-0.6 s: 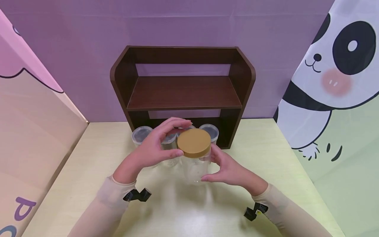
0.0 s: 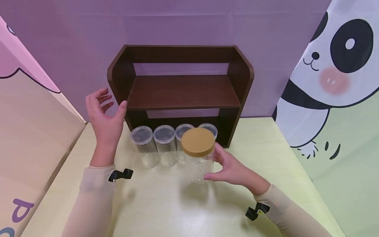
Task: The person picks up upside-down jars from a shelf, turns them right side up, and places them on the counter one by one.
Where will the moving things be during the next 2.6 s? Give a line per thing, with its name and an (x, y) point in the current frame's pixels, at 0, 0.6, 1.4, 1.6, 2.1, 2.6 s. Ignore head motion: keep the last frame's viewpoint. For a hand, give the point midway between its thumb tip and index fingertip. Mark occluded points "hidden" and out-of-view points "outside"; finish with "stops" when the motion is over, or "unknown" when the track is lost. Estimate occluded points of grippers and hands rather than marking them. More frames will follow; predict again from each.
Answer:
clear jar with tan lid: (199, 156) (212, 153) (232, 142) (232, 140) (228, 144) (226, 146)
right hand: (196, 158) (208, 155) (227, 144) (227, 143) (223, 147) (222, 149)

